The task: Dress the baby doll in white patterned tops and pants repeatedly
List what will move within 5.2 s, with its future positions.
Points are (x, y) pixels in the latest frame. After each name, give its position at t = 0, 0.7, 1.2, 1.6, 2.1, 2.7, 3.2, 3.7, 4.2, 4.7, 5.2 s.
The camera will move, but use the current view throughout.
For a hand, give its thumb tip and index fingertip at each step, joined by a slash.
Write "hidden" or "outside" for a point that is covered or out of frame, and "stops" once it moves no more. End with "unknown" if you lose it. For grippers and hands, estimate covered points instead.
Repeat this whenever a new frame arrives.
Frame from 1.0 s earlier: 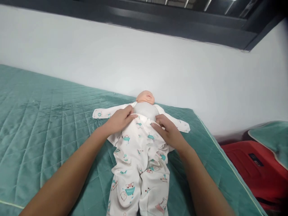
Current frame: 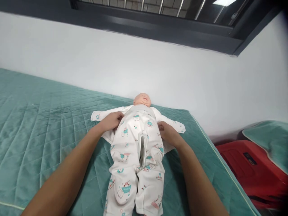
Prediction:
left hand: (123, 122)/(125, 121) (128, 125)/(130, 125) (130, 126)/(131, 125) (132, 126)/(135, 121) (131, 126)/(135, 120) unknown
right hand: (158, 131)/(156, 128) (157, 127)/(151, 126) (155, 129)/(151, 129) (153, 128)/(149, 125) (154, 131)/(149, 128) (149, 128)/(147, 126) (154, 126)/(150, 126) (154, 125)/(151, 124) (154, 125)/(152, 123) (159, 122)/(157, 120) (153, 115)/(153, 113)

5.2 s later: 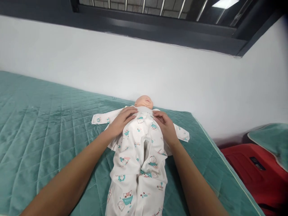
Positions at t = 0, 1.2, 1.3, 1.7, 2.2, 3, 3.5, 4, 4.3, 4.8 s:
white patterned baby pants: (140, 159) (140, 153) (139, 154) (136, 162) (138, 157) (137, 154) (138, 153) (138, 162) stops
left hand: (135, 115)/(138, 113) (131, 112)/(137, 111) (128, 116)/(133, 112) (111, 171)/(119, 159) outside outside outside (112, 199)/(118, 191) (116, 162)/(122, 154) (119, 127)/(123, 125)
right hand: (155, 118)/(155, 117) (152, 115)/(148, 111) (154, 120)/(151, 114) (153, 180)/(148, 166) outside/(126, 215) outside outside outside (162, 158)/(154, 157) (163, 128)/(161, 127)

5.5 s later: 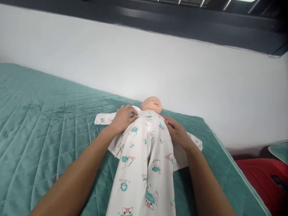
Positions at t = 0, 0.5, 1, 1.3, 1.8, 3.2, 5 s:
white patterned baby pants: (145, 159) (145, 161) (144, 167) (143, 173) (149, 186) stops
left hand: (137, 116)/(136, 117) (135, 111)/(133, 114) (133, 117)/(137, 114) (130, 142)/(133, 130) (130, 163)/(134, 156) (125, 156)/(126, 150) (108, 129)/(106, 129)
right hand: (163, 123)/(164, 128) (164, 116)/(167, 124) (166, 127)/(161, 120) (165, 159)/(164, 141) (166, 178)/(157, 168) (170, 183)/(164, 180) (206, 161)/(196, 154)

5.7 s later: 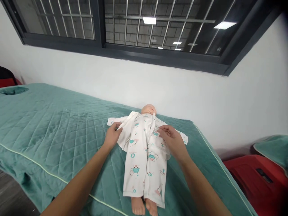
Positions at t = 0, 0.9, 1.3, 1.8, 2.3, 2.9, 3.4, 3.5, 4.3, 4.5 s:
white patterned baby top: (128, 127) (143, 132) (146, 132) (147, 134) stops
left hand: (122, 127)/(122, 124) (146, 113)/(147, 115) (148, 111)/(149, 113) (148, 114)/(151, 114) (151, 115)/(152, 117) (150, 112)/(151, 113) (149, 115)/(152, 115) stops
right hand: (159, 129)/(159, 129) (153, 117)/(152, 119) (155, 118)/(155, 116) (152, 116)/(152, 116) (153, 116)/(151, 117) (152, 115)/(152, 114) (150, 117)/(151, 115) stops

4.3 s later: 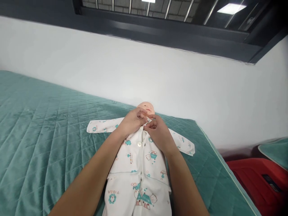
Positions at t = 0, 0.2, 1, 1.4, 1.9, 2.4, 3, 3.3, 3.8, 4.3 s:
left hand: (146, 120)/(149, 115) (144, 120)/(149, 117) (142, 119)/(144, 119) (143, 131)/(142, 131) (143, 131)/(143, 133) (145, 131)/(143, 132) (144, 134)/(144, 134) (145, 132)/(145, 130) (141, 134)/(145, 129) (144, 131)/(145, 130)
right hand: (144, 126)/(147, 117) (145, 126)/(147, 116) (141, 135)/(146, 128) (148, 137)/(149, 136) (146, 134)/(147, 133) (146, 137)/(146, 131) (143, 139)/(145, 133) (142, 140)/(144, 132) (143, 141)/(143, 131) (141, 152)/(143, 139)

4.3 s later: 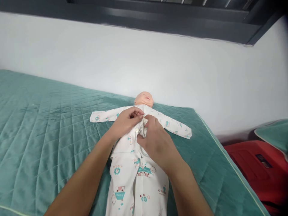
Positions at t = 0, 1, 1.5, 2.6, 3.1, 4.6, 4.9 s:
left hand: (144, 115)/(144, 115) (144, 131)/(139, 134) (145, 133)/(144, 134) (144, 135)/(141, 134) (143, 133)/(141, 135) (142, 126)/(141, 124) (142, 124)/(142, 120)
right hand: (142, 134)/(143, 123) (145, 134)/(148, 135) (147, 132)/(148, 136) (146, 129)/(146, 136) (146, 129)/(148, 133) (158, 118)/(155, 117) (148, 122)/(148, 113)

